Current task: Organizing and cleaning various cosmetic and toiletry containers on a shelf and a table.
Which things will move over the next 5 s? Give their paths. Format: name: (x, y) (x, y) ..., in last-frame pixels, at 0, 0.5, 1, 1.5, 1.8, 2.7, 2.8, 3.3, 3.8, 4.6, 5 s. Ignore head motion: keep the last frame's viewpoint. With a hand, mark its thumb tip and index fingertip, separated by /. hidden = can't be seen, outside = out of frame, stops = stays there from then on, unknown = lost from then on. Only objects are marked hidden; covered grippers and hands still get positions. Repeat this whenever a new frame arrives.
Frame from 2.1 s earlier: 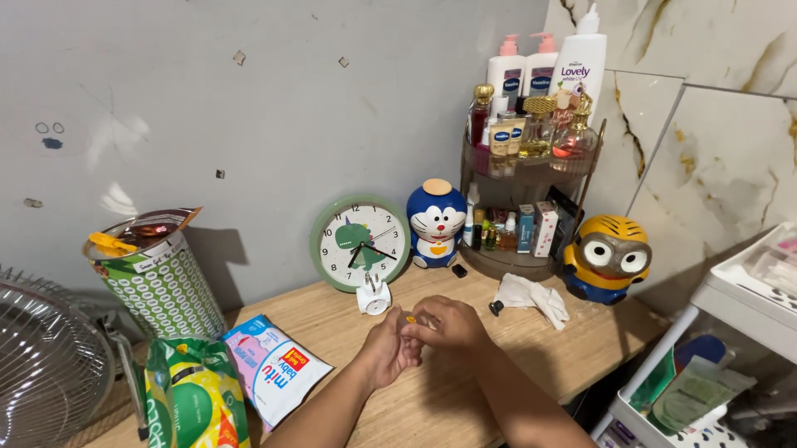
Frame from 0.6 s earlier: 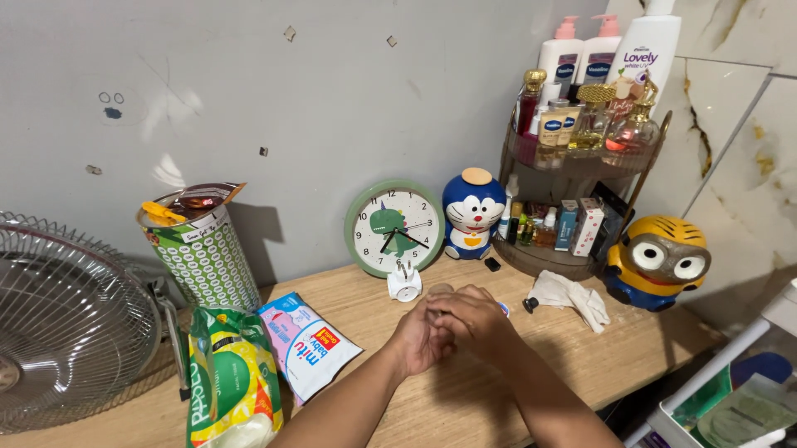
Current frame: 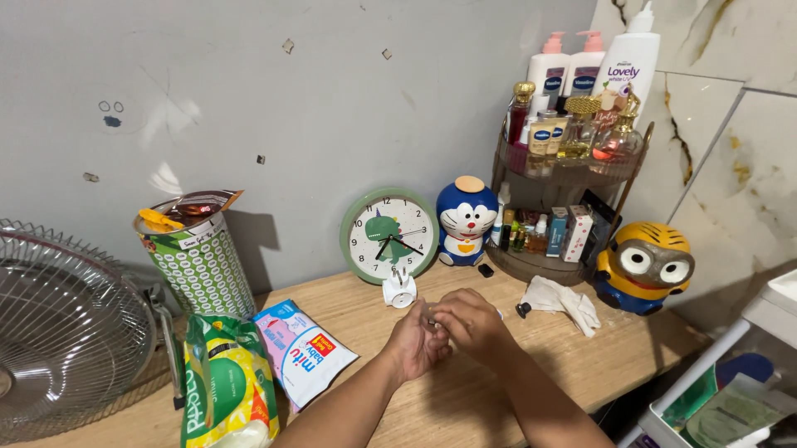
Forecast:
small clear container with yellow contents: (430, 322) (431, 321) (576, 337) hidden hidden hidden hidden hidden hidden hidden hidden
small round blue and white tin: (499, 314) (499, 314) (499, 314) (499, 314) (499, 314) (499, 314) (499, 314) (499, 314) (499, 314) (479, 276) (463, 288)
left hand: (420, 298)/(445, 317) (411, 295)/(448, 307) (449, 308)/(463, 324) (471, 330)/(475, 338) (475, 334)/(477, 342) (479, 336)/(481, 343) (478, 336)/(480, 343) (445, 308)/(455, 321) (439, 318)/(444, 329) (449, 309)/(469, 309) (456, 268)/(473, 281)
right hand: (441, 317)/(439, 309) (435, 333)/(433, 313) (580, 358)/(581, 351) outside outside outside outside (795, 391)/outside (500, 331)/(501, 318) (482, 293)/(484, 265) (502, 271)/(497, 251)

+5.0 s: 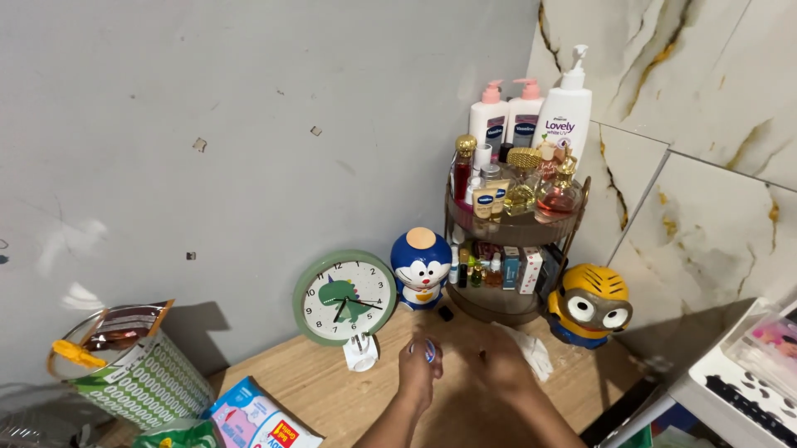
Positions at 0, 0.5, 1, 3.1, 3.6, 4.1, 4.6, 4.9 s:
small round blue and white tin: (427, 352) (425, 337) (453, 340) outside (565, 192) hidden hidden hidden
left hand: (419, 333)/(436, 344) (411, 327)/(420, 311) (440, 337)/(454, 326) unknown
right hand: (461, 352)/(456, 330) (481, 327)/(480, 320) (459, 350)/(453, 327) outside (563, 205)/(578, 178) (547, 207)/(546, 202) (546, 198)/(546, 198) (502, 243)/(515, 245)

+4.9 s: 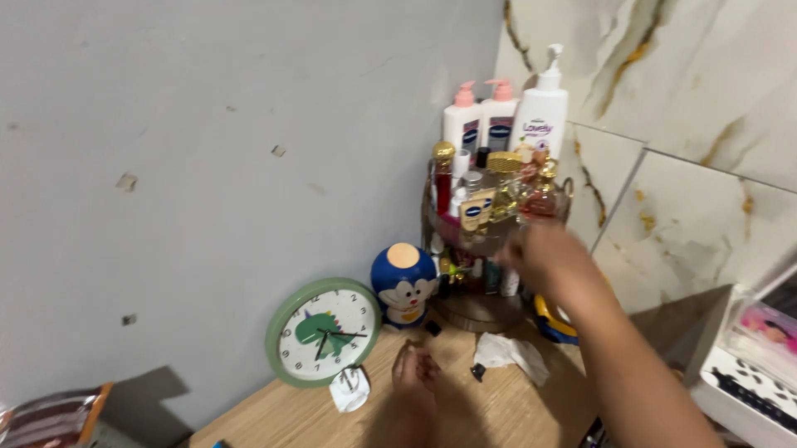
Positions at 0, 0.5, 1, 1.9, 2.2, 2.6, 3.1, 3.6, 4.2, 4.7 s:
small black rectangular cap: (432, 327) (465, 308) (514, 278) (458, 348) (453, 351) (451, 352) (449, 353) (447, 355) (453, 362) hidden
white wet wipe: (511, 355) (511, 355) (511, 355) (511, 355) (502, 354) (457, 349) (439, 358) (460, 343) (457, 351) (443, 354)
left hand: (414, 350)/(425, 352) (409, 347)/(420, 354) (407, 344)/(417, 348) (456, 358)/(465, 347) (451, 356)/(455, 349) (454, 358)/(453, 342) (433, 350)/(436, 336) (440, 356)/(441, 340) (446, 363)/(444, 344) (435, 355)/(437, 341)
right hand: (500, 261)/(512, 261) (440, 326)/(435, 308) (516, 294)/(512, 263) (471, 359)/(466, 345) (509, 359)/(499, 345) (466, 368)/(460, 350) (447, 373)/(434, 353) (459, 349)/(455, 338) (459, 361)/(456, 346) (450, 376)/(439, 355)

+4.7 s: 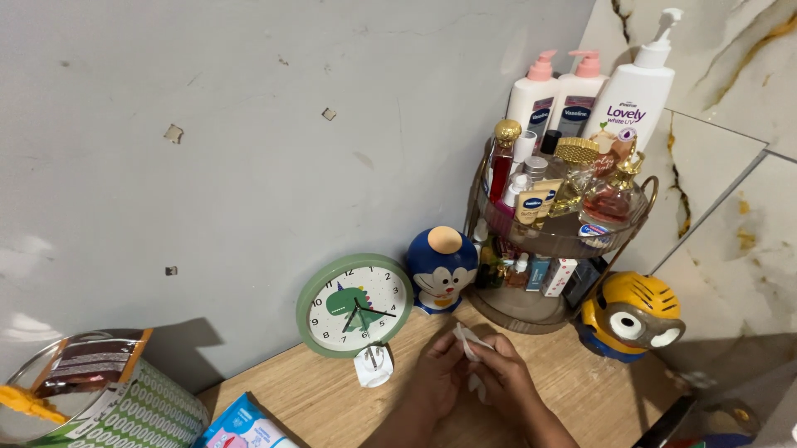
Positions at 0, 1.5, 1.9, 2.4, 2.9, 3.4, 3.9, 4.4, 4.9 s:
small black rectangular cap: hidden hidden hidden (471, 342) (461, 326) (475, 335) (601, 202) (605, 213) (609, 226)
white wet wipe: (468, 342) (474, 344) (466, 333) (491, 362) (478, 344) (495, 344) (510, 345) stops
left hand: (459, 342)/(463, 328) (462, 345)/(475, 334) (459, 339)/(470, 331) (465, 340)/(467, 320) (450, 328)/(453, 316) (465, 341)/(465, 329) (441, 321)/(459, 318) (453, 314)/(467, 312) (432, 296)/(447, 295)
right hand: (473, 366)/(465, 344) (477, 354)/(473, 344) (469, 354)/(462, 337) (491, 340)/(488, 335) (473, 352)/(479, 338) (481, 344)/(486, 333) (609, 207)/(611, 197) (609, 204)/(619, 201) (517, 355)/(516, 344)

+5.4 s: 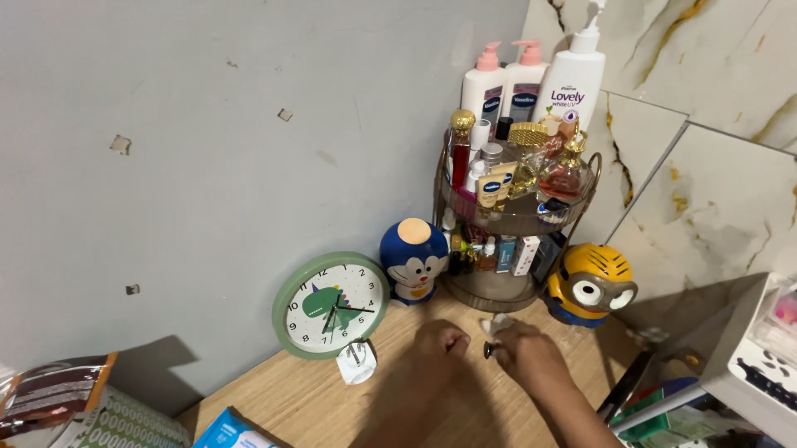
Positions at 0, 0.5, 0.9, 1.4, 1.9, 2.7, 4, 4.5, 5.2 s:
black binder clip: (489, 350) (487, 342) (487, 344) (501, 328) (518, 186) hidden hidden hidden hidden
white wet wipe: (497, 325) (476, 324) (480, 335) (487, 360) stops
bunch of small blue and white cosmetic boxes: (517, 255) (517, 255) (517, 255) (517, 255) (517, 255) (517, 255) (522, 242) (518, 245) (430, 311)
left hand: (468, 341)/(465, 342) (477, 350)/(480, 340) (477, 351)/(480, 341) (476, 355)/(477, 335) (468, 342)/(472, 336) (468, 340)/(473, 336) (425, 316)/(433, 334) (425, 316)/(431, 334) (449, 321)/(411, 294)
right hand: (503, 351)/(501, 336) (487, 351)/(487, 333) (486, 354)/(485, 328) (502, 340)/(496, 321) (529, 191)/(522, 180) (486, 198)/(502, 218) (494, 244)/(530, 237) (499, 258)/(530, 243) (432, 332)/(445, 296)

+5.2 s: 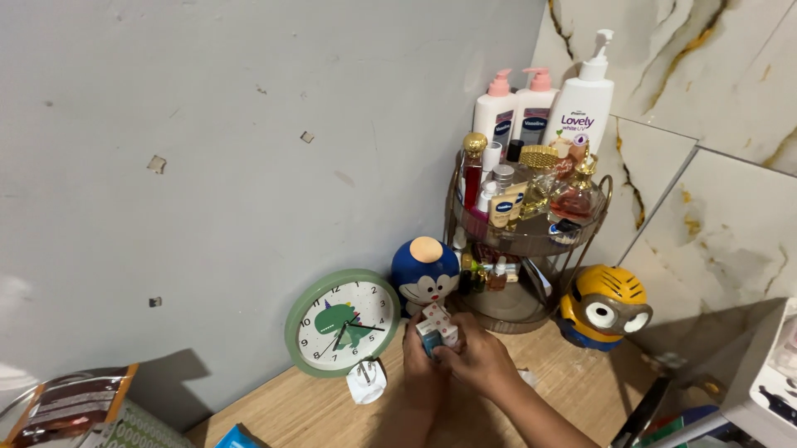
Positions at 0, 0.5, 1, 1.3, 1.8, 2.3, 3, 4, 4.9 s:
bunch of small blue and white cosmetic boxes: (437, 330) (419, 326) (416, 323) (411, 325) (384, 356) (346, 406) (371, 382) (354, 418) (354, 418)
flat black box: (538, 277) (529, 270) (533, 270) (513, 307) (452, 364) (421, 409) (441, 438) stops
bunch of small gold-capped perfume bottles: (477, 271) (477, 271) (477, 271) (477, 271) (477, 271) (477, 271) (484, 273) (432, 358) (389, 344)
left hand: (455, 340)/(418, 312) (438, 336)/(396, 311) (434, 335)/(392, 312) (429, 336)/(389, 314) (408, 356)/(366, 333) (393, 388)/(340, 370) (430, 388)/(411, 363) (429, 374)/(417, 353) (376, 357)/(370, 340)
right hand: (439, 351)/(452, 316) (516, 281)/(554, 263) (536, 287)/(543, 279) (533, 323)/(544, 342) (466, 364)/(469, 371) (429, 385)/(452, 355) (489, 284)/(497, 266) (445, 347)/(438, 335) (408, 355)/(407, 339)

